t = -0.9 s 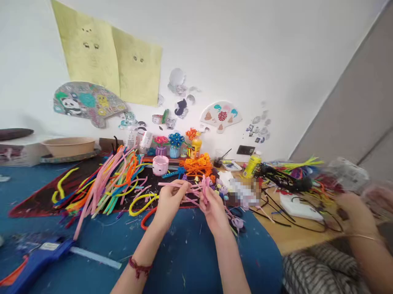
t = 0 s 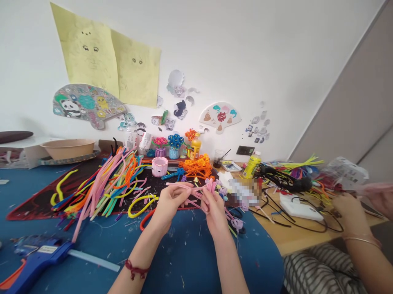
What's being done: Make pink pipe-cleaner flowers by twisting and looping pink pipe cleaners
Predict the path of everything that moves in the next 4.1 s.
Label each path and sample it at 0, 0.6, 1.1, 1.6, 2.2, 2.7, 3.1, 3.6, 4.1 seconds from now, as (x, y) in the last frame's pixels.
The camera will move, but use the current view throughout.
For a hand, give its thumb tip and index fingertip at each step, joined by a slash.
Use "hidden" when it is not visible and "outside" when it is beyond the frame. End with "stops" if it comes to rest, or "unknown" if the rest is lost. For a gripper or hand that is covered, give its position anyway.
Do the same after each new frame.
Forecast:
bunch of looped pink pipe cleaners: (205, 189) (209, 190) (210, 190) (211, 192) (210, 192) (211, 194) stops
left hand: (194, 190)/(193, 188) (194, 188)/(191, 199) (206, 202)/(202, 217) (203, 207)/(199, 219) (202, 206)/(200, 219) (202, 206)/(200, 219) (203, 201)/(201, 195) (198, 200)/(197, 196) (189, 205)/(198, 194)
right hand: (203, 187)/(208, 200) (206, 186)/(207, 196) (206, 188)/(206, 199) (206, 189)/(203, 195) (203, 190)/(203, 200) (202, 191)/(200, 198) (209, 187)/(208, 192) (206, 188)/(204, 194) (208, 187)/(205, 194)

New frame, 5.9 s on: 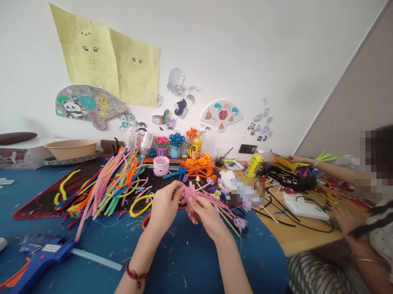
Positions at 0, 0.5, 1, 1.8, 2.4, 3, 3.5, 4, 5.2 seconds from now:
bunch of looped pink pipe cleaners: (191, 193) (193, 194) (188, 194) (192, 193) (190, 197) (187, 201) (189, 199) (190, 199) (200, 194)
left hand: (184, 188)/(186, 192) (188, 191)/(190, 190) (182, 187)/(183, 190) (171, 181)/(172, 180) (189, 189)/(188, 195) (190, 188)/(190, 190) (196, 194)/(192, 199) (195, 193)/(193, 197) (191, 187)/(189, 196)
right hand: (191, 196)/(190, 210) (190, 197)/(187, 210) (188, 198)/(185, 210) (190, 195)/(188, 208) (191, 198)/(186, 211) (186, 198)/(182, 205) (187, 195)/(183, 200) (187, 196)/(184, 208) (191, 193)/(189, 200)

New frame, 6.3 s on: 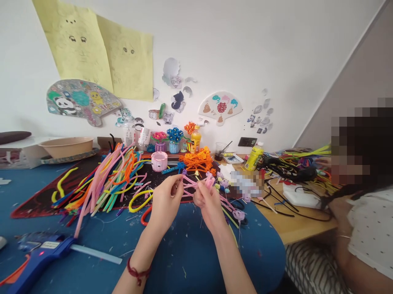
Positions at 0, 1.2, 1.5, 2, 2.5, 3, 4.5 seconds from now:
bunch of looped pink pipe cleaners: (203, 185) (195, 194) (191, 196) (190, 200) (178, 178) (182, 176) (194, 173)
left hand: (181, 183)/(184, 179) (186, 189)/(188, 196) (182, 187)/(183, 195) (181, 188)/(182, 196) (168, 179)/(170, 181) (169, 181)/(169, 183) (166, 184)/(167, 186)
right hand: (198, 182)/(198, 189) (186, 190)/(186, 188) (187, 193)/(182, 189) (186, 194)/(182, 188) (170, 177)/(169, 178) (171, 176)/(172, 183) (180, 174)/(184, 177)

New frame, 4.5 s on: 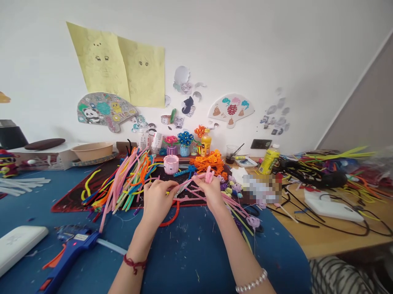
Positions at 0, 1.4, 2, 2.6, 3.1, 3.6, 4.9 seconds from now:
bunch of looped pink pipe cleaners: (206, 176) (185, 183) (186, 190) (190, 189) (186, 182) (184, 175) (186, 173)
left hand: (179, 186)/(180, 188) (179, 183)/(181, 183) (177, 186)/(180, 187) (179, 185)/(183, 185) (180, 175)/(182, 179) (179, 170)/(182, 175) (183, 172)/(184, 181)
right hand: (192, 176)/(196, 180) (187, 182)/(186, 197) (188, 180)/(187, 194) (190, 178)/(193, 200) (190, 172)/(186, 187) (184, 172)/(181, 185) (185, 173)/(181, 174)

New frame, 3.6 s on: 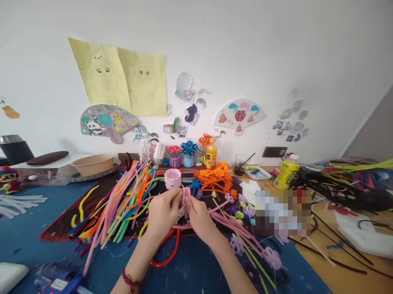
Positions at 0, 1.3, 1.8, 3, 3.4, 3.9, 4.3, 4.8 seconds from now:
left hand: (180, 194)/(184, 198) (185, 195)/(186, 206) (186, 199)/(190, 192) (188, 203)/(190, 195) (190, 202)/(194, 200) (190, 201)/(190, 204) (189, 203)/(187, 201) (190, 206)/(194, 199)
right hand: (186, 196)/(183, 211) (187, 198)/(183, 197) (189, 198)/(186, 205) (193, 199)/(190, 198) (194, 200)/(190, 196) (191, 202)/(185, 197) (193, 201)/(189, 203) (195, 201)/(190, 204)

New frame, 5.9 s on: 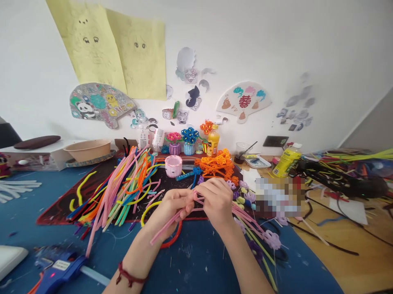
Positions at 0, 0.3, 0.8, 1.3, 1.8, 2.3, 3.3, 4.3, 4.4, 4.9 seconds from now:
bunch of looped pink pipe cleaners: (193, 197) (196, 194) (195, 193) (197, 192) (198, 191) (195, 196) (196, 192) (195, 191) (192, 178) (196, 179)
left hand: (199, 195)/(196, 205) (198, 194)/(197, 200) (198, 191)/(195, 202) (197, 195)/(197, 194) (194, 199)/(197, 195) (196, 198)/(195, 205) (196, 194)/(196, 201) (198, 191)/(194, 198) (194, 186)/(191, 190) (196, 188)/(194, 188)
right hand: (203, 187)/(194, 195) (202, 188)/(196, 197) (202, 189)/(195, 200) (202, 187)/(197, 197) (198, 194)/(199, 203) (203, 187)/(195, 197) (204, 187)/(196, 198) (204, 185)/(198, 181) (202, 181)/(208, 165) (191, 187)/(188, 189)

